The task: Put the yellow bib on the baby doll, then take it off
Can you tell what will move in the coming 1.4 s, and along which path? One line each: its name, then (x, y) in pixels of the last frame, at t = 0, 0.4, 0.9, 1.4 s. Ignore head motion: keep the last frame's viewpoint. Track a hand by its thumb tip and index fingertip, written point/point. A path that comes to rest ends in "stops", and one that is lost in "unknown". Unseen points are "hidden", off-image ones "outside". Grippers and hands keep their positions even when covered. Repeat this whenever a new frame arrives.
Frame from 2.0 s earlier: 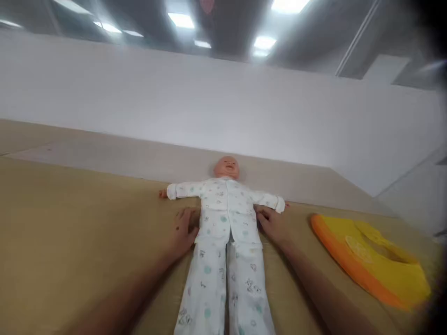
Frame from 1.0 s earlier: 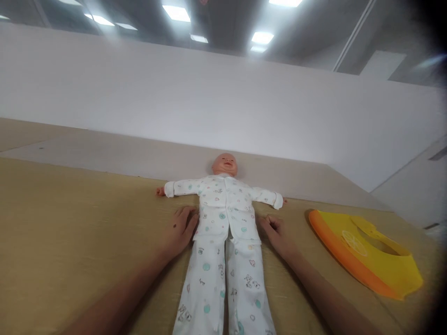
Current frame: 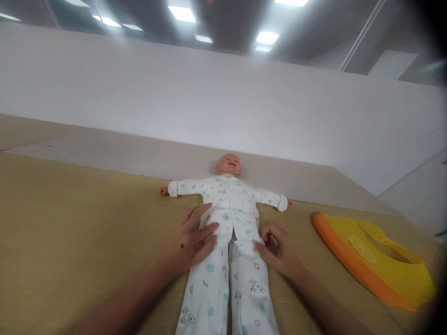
left hand: (211, 237)/(220, 228) (210, 236)/(221, 229) (212, 237)/(219, 237) (194, 219)/(199, 219)
right hand: (258, 242)/(267, 244) (257, 242)/(262, 245) (259, 244)/(263, 250) (266, 222)/(274, 236)

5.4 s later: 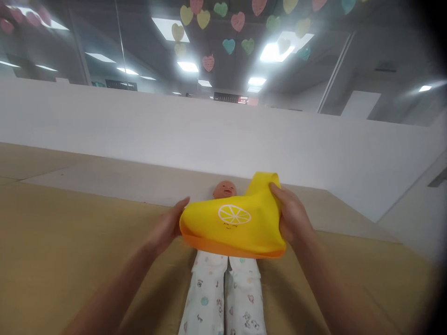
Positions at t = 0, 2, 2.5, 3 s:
yellow bib with orange pocket: (236, 223) (228, 214) stops
left hand: (190, 198)/(204, 212) (213, 193)/(213, 195) unknown
right hand: (268, 184)/(264, 186) (250, 186)/(252, 188) unknown

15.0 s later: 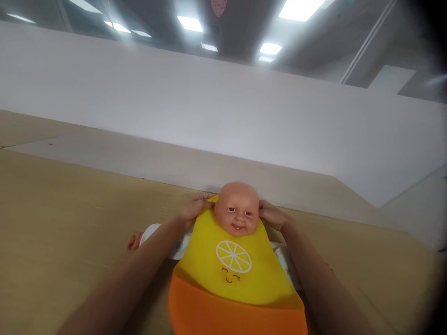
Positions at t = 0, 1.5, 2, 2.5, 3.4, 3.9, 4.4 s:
yellow bib with orange pocket: (233, 277) (228, 272) (228, 266) (229, 263) (229, 259) (225, 259) (225, 258)
baby doll in white pajamas: (234, 293) (228, 300) (229, 293) (229, 294) (230, 289) (226, 288) (225, 286)
left hand: (218, 209)/(224, 204) (219, 208)/(221, 206) (219, 207)/(221, 204) (217, 206)/(221, 205) (217, 204)/(221, 204) (222, 201)/(222, 201) (220, 201)/(222, 204)
right hand: (249, 216)/(243, 214) (240, 213)/(235, 207) (246, 211)/(239, 209) (246, 212)/(243, 211) (246, 213)/(241, 211) (251, 211)/(245, 209) (251, 211)/(246, 211)

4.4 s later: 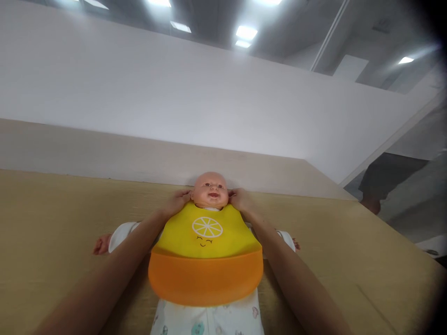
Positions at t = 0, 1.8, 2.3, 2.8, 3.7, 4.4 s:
baby doll in white pajamas: (206, 276) (208, 289) (210, 288) (209, 283) stops
right hand: (228, 202)/(224, 202) (262, 230)/(261, 235) (261, 280)/(249, 268) (255, 264)/(249, 256) (263, 221)/(258, 224) (256, 222)/(248, 224)

